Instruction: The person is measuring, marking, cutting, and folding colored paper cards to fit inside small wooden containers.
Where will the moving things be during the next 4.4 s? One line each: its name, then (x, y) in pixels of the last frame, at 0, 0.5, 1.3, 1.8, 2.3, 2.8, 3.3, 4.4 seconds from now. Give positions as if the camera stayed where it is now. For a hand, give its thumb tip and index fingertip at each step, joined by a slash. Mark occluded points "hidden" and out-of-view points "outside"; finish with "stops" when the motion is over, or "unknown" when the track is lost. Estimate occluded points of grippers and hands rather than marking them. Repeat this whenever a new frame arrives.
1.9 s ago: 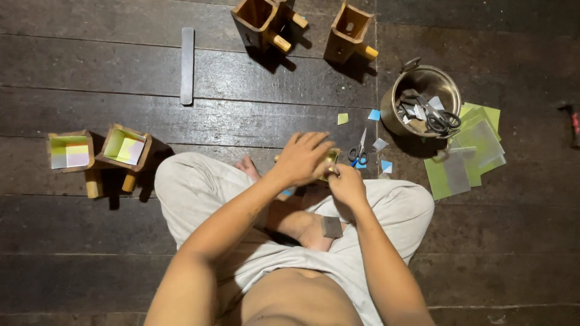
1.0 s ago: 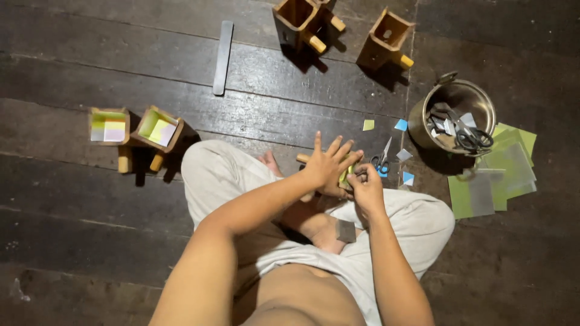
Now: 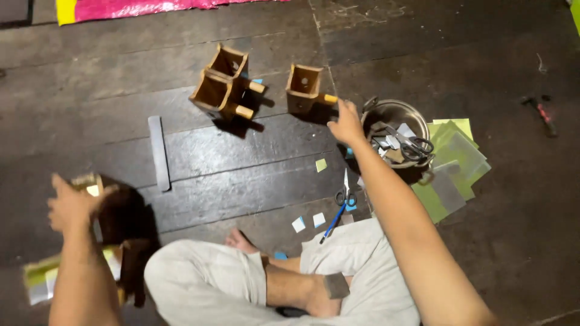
empty wooden container with peg: (304, 89) (301, 91) (292, 195) stops
green and lilac paper card: (439, 194) (439, 194) (439, 194) (438, 184) (435, 184) (446, 184) (292, 223) (287, 233)
blue pencil: (333, 222) (333, 222) (333, 222) (333, 222) (333, 222) (333, 222) (332, 211) (312, 190)
left hand: (113, 191)/(54, 176) (118, 185)/(53, 178) (283, 202)/(267, 178) (342, 249)/(341, 230) (347, 285)/(356, 257) (341, 270)/(328, 237) (277, 223)/(254, 200) (275, 213)/(267, 205)
right hand: (332, 126)/(339, 102) (319, 117)/(321, 104) (298, 229)/(302, 217) (430, 187)/(459, 186) (426, 193)/(464, 181) (439, 208)/(452, 198) (336, 225)/(327, 210) (306, 210)/(310, 202)

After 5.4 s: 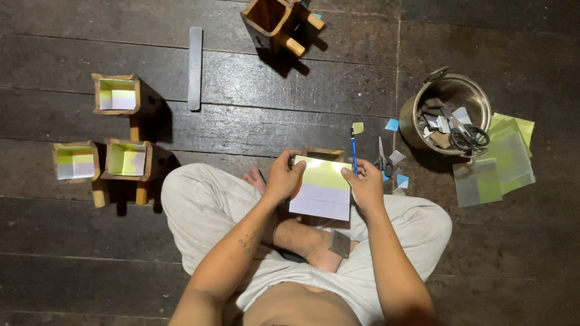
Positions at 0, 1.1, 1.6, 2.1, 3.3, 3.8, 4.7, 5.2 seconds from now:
blue pencil: (354, 156) (353, 153) (352, 153) (354, 152) (356, 156) (377, 157) (343, 170) (346, 170)
right hand: (342, 171)/(349, 161) (344, 168)/(348, 162) (343, 169)/(345, 161) (346, 168)/(347, 162) (347, 171)/(350, 164) (365, 163)/(366, 166) (319, 168)/(325, 167) (319, 167)/(325, 168)

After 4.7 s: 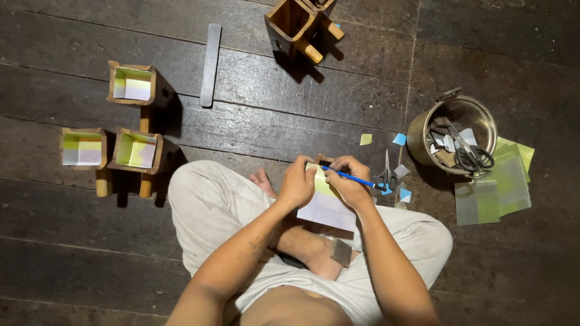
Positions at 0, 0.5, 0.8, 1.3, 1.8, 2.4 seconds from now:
blue pencil: (349, 177) (352, 177) (351, 176) (352, 177) (354, 176) (388, 192)
right hand: (326, 174)/(333, 173) (327, 173)/(333, 174) (328, 172)/(333, 173) (326, 173)/(331, 173) (328, 171)/(333, 173) (359, 179)/(365, 180)

